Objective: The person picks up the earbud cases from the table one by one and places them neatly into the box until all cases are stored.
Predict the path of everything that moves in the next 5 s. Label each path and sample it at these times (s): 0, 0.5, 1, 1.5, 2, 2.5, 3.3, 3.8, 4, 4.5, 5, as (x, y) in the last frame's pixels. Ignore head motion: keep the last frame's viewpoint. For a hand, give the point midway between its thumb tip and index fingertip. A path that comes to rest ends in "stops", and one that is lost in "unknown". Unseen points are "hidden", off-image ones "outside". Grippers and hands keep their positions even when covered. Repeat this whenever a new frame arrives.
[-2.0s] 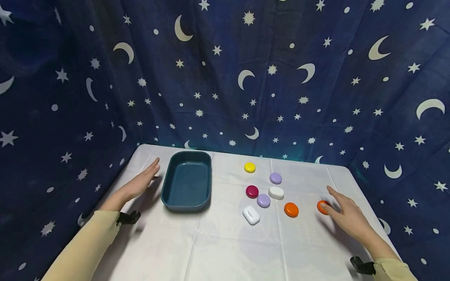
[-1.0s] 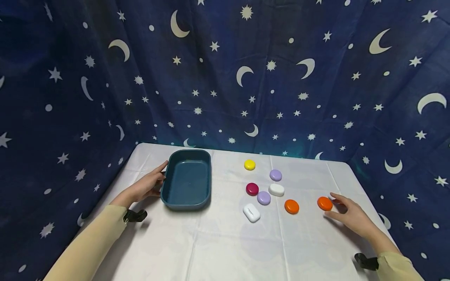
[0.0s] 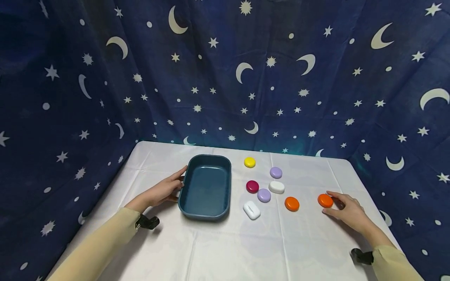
round orange earbud case: (326, 201) (326, 201) (325, 200) (324, 199) (291, 184) (239, 176) (210, 184) (210, 191) stops
right hand: (329, 202) (329, 202) (329, 202) (328, 201) (292, 185) (239, 178) (211, 185) (216, 178) (222, 176) (254, 167) (276, 165)

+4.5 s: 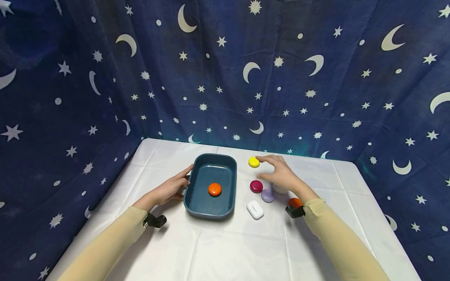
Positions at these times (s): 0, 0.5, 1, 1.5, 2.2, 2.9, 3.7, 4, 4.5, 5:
round lavender earbud case: (280, 173) (280, 173) (280, 173) (280, 173) (280, 173) (280, 172) (246, 163) (229, 169) (209, 182) (202, 187)
right hand: (259, 167) (281, 165) (284, 171) (282, 173) (282, 173) (281, 173) (247, 165) (230, 171) (209, 184) (202, 187)

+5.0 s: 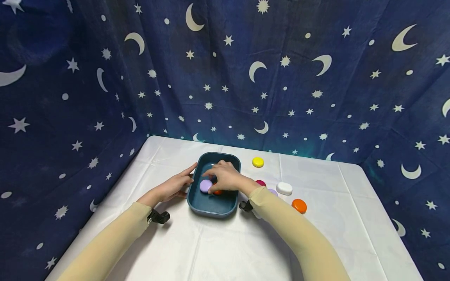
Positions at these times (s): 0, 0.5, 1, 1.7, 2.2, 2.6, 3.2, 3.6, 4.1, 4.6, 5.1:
round orange earbud case: (300, 206) (300, 206) (300, 206) (300, 206) (300, 206) (300, 206) (300, 206) (301, 206) (301, 206) (301, 202) (281, 186)
right hand: (206, 185) (214, 177) (252, 169) (300, 190) (303, 203) (302, 206) (301, 207) (301, 207) (300, 208) (301, 203) (281, 187)

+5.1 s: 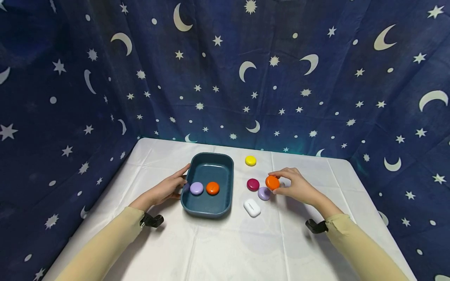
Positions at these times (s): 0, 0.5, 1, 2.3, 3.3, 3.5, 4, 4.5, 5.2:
round orange earbud case: (273, 183) (241, 175) (226, 175) (222, 180) stops
right hand: (273, 184) (241, 177) (227, 177) (244, 170) (280, 175) (283, 176) (283, 182) (281, 186) (280, 187)

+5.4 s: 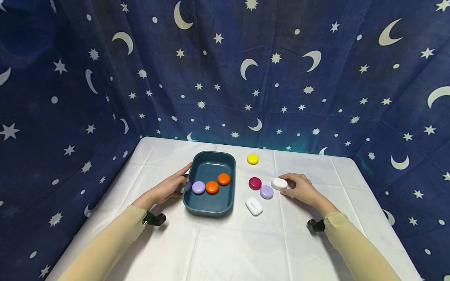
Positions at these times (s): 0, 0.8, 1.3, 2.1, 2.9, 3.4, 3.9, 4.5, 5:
oval white earbud case: (280, 184) (279, 184) (280, 184) (242, 172) (224, 181) (220, 198) stops
right hand: (282, 186) (282, 186) (282, 185) (246, 174) (225, 182) (233, 174) (246, 171) (262, 175) (268, 182)

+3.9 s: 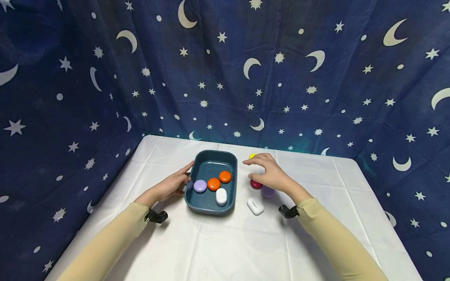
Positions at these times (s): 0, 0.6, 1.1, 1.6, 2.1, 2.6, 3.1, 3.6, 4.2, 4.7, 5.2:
round lavender earbud case: (268, 192) (268, 192) (268, 192) (268, 192) (268, 191) (268, 191) (268, 191) (255, 176) (231, 176) (226, 186) (226, 186)
right hand: (248, 170) (264, 175) (270, 181) (269, 190) (269, 193) (269, 193) (269, 193) (255, 179) (231, 177) (230, 176) (246, 170)

